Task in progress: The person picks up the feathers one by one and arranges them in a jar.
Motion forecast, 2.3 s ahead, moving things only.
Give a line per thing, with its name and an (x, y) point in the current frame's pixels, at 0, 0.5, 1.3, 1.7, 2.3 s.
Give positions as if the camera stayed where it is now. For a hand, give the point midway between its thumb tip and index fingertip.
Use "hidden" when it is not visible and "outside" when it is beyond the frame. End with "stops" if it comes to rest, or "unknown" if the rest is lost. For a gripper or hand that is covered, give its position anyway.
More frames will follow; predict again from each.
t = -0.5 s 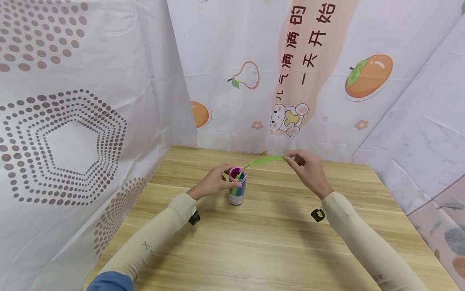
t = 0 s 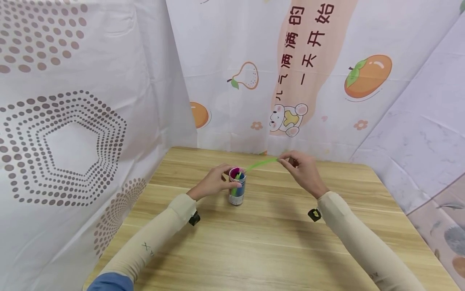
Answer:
green feather: (259, 164) (250, 169) (239, 176) (237, 178) (237, 181)
right hand: (278, 161) (266, 163) (246, 171) (241, 174) (238, 178)

